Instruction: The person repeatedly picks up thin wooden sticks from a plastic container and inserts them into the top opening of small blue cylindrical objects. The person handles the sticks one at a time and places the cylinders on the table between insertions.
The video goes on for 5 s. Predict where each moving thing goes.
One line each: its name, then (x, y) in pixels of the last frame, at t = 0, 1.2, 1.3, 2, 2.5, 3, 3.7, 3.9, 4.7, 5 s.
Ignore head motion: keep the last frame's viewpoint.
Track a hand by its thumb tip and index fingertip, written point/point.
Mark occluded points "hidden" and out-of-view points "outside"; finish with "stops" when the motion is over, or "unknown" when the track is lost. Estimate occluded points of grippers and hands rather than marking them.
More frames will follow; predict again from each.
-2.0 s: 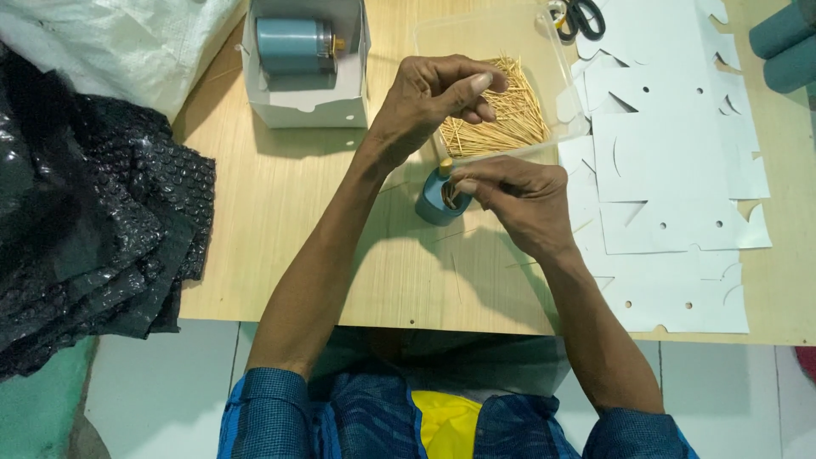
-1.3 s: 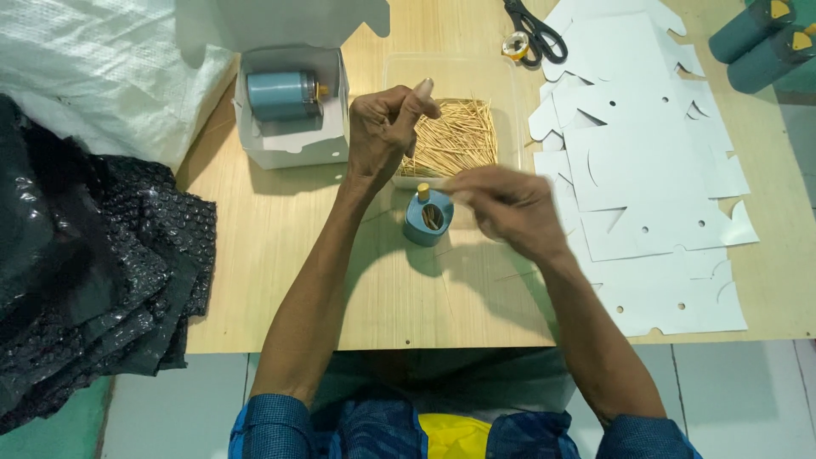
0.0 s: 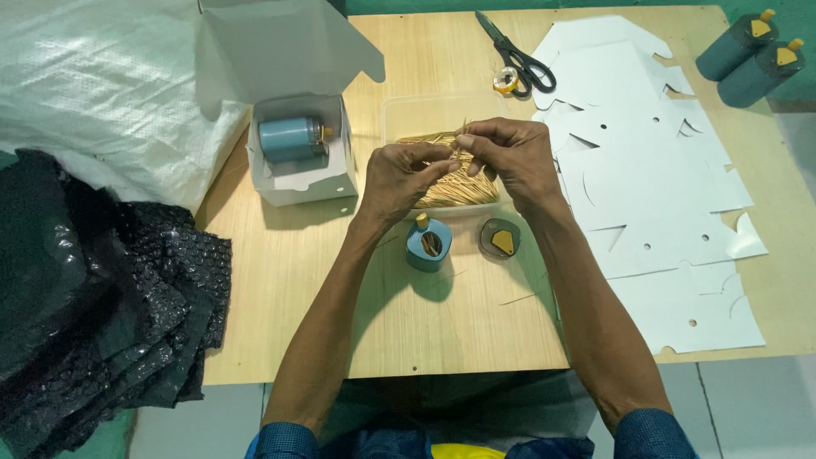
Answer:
small bunch of wooden toothpicks: (459, 144) (446, 134) (442, 134) (432, 119) (433, 124) (443, 132) (434, 123) (432, 121) (432, 121) (439, 127)
left hand: (455, 164)/(452, 150) (453, 150)/(456, 144) (450, 149)/(454, 141) (438, 135)/(436, 132) (440, 137)/(439, 135) (450, 147)/(448, 139) (440, 139)/(439, 136) (439, 137)/(437, 137) (439, 136)/(437, 130) (448, 146)/(449, 131)
right hand: (460, 139)/(461, 131) (465, 123)/(457, 118) (463, 130)/(464, 123) (471, 134)/(462, 133) (470, 137)/(470, 126) (446, 134)/(451, 125) (456, 158)/(450, 159) (462, 145)/(452, 142) (431, 134)/(436, 118) (432, 127)/(436, 111)

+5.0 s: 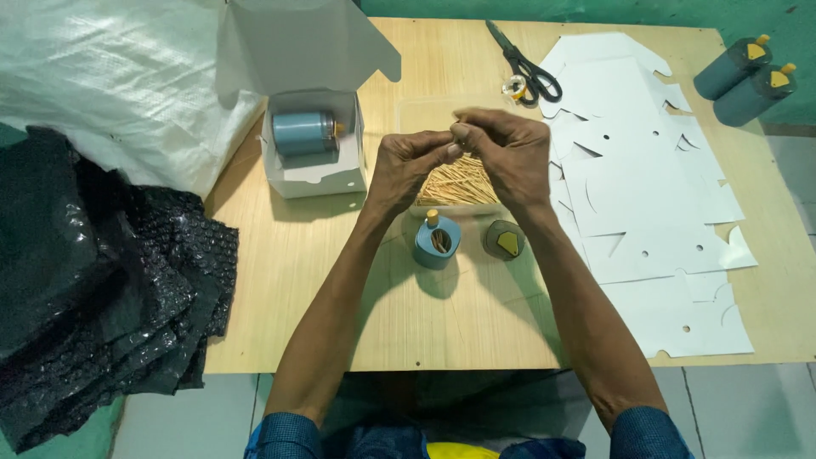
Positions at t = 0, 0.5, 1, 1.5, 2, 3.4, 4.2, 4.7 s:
small bunch of wooden toothpicks: (458, 126) (442, 232) (441, 239) hidden hidden hidden hidden hidden
left hand: (466, 146)/(467, 131) (455, 141)/(464, 143) (462, 139)/(465, 140) (448, 129)/(452, 144) (447, 130)/(450, 137) (449, 125)/(449, 119) (446, 129)/(441, 126) (445, 129)/(444, 125)
right hand: (452, 125)/(456, 110) (444, 217)/(443, 207) (451, 227)/(443, 215) (467, 182)/(458, 181) (476, 151)/(468, 143) (447, 155)/(445, 149) (465, 168)/(458, 169) (466, 120)/(463, 111)

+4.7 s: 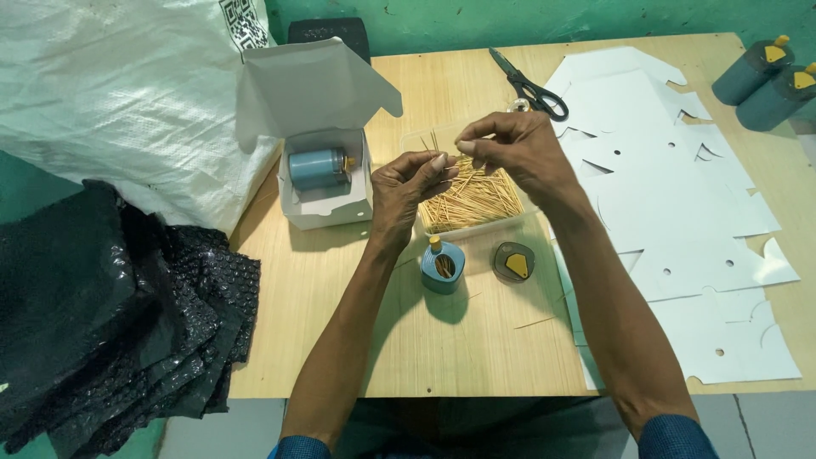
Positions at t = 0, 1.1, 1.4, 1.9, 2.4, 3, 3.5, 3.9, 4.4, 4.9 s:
small bunch of wooden toothpicks: (432, 145) (442, 148) (443, 146) (441, 147) (459, 177) (439, 270) hidden hidden hidden hidden
left hand: (444, 157)/(445, 153) (448, 165)/(452, 154) (447, 165)/(450, 155) (445, 164)/(447, 154) (441, 172)/(456, 157) (438, 167)/(454, 175) (418, 151)/(428, 174) (425, 153)/(435, 173) (440, 175)/(439, 155) (461, 173)/(463, 165)
right hand: (464, 147)/(461, 138) (444, 149)/(446, 135) (447, 146)/(448, 136) (442, 149)/(440, 137) (468, 156)/(466, 159) (446, 268)/(437, 264) (479, 196)/(471, 188) (454, 210)/(454, 208) (463, 174)/(453, 170) (464, 153)/(459, 146)

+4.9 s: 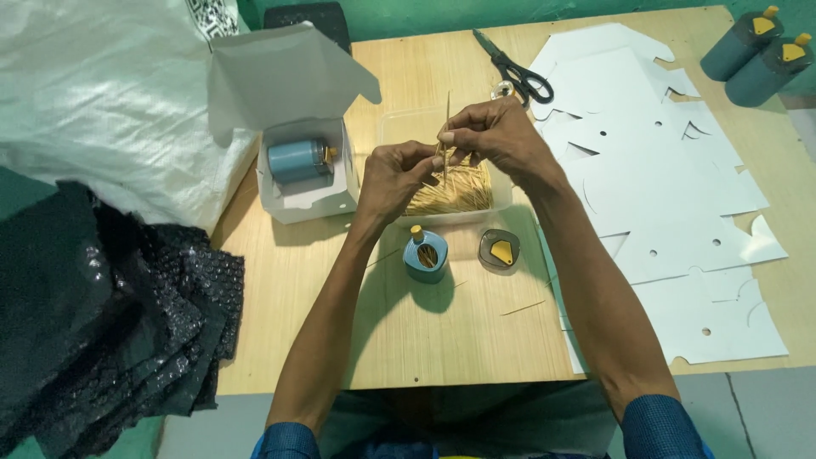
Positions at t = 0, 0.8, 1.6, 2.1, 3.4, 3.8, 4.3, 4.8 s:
small bunch of wooden toothpicks: (446, 138) (420, 126) (403, 126) (402, 126) (430, 170) (420, 254) (424, 256) hidden
left hand: (444, 159)/(445, 150) (419, 138)/(415, 132) (410, 137)/(404, 131) (408, 136)/(405, 133) (390, 151)/(418, 153) (426, 164)/(432, 182) (424, 153)/(423, 177) (419, 150)/(425, 153)
right hand: (445, 139)/(441, 131) (432, 146)/(430, 135) (408, 152)/(406, 144) (409, 154)/(406, 148) (440, 145)/(439, 147) (432, 242)/(424, 237) (429, 249)/(421, 241) (440, 184)/(437, 188)

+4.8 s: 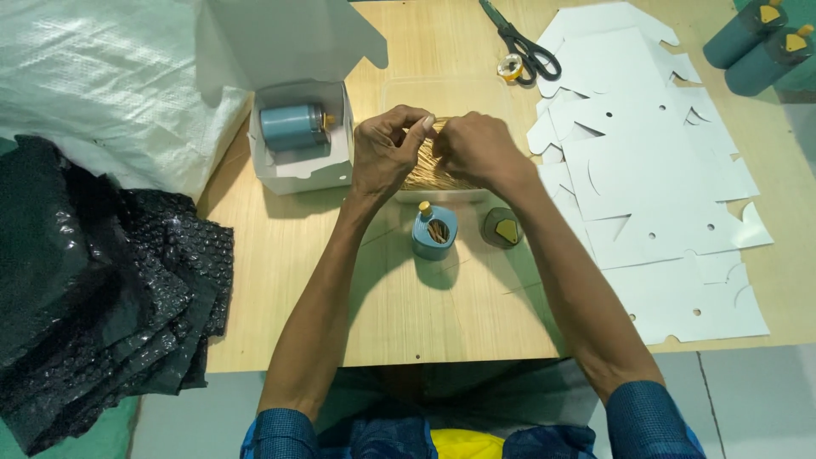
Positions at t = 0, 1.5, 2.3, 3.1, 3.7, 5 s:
small bunch of wooden toothpicks: hidden (443, 109) (432, 104) (441, 114) (445, 114) (421, 228)
left hand: (431, 118)/(437, 122) (445, 130)/(445, 121) (440, 118)/(437, 109) (445, 129)/(441, 122) (446, 131)/(443, 119) (448, 132)/(438, 138)
right hand: (445, 157)/(441, 161) (461, 106)/(456, 106) (450, 150)/(435, 138) (441, 121)/(444, 107) (440, 116)/(445, 113) (431, 234)/(420, 219)

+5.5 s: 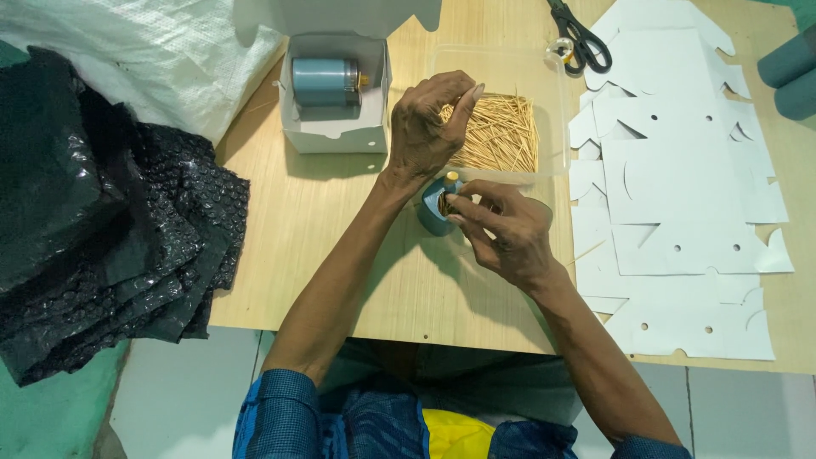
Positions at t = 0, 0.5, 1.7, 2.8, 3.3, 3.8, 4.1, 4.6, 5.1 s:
small bunch of wooden toothpicks: hidden hidden hidden (493, 96) (498, 92) (486, 90) (486, 96) (486, 91) (485, 81)
left hand: (478, 89)/(477, 92) (478, 91)/(477, 97) (468, 79)/(479, 73) (493, 118)/(496, 109) (494, 115)/(498, 107) (489, 96)/(488, 89) (495, 102)/(491, 92) (493, 104)/(491, 92) (488, 100)/(486, 91)
right hand: (457, 216)/(453, 200) (447, 227)/(452, 194) (462, 145)/(464, 136) (488, 96)/(488, 90) (502, 78)/(503, 70) (493, 88)/(496, 78) (484, 89)/(488, 79) (489, 83)/(492, 74) (487, 140)/(480, 134)

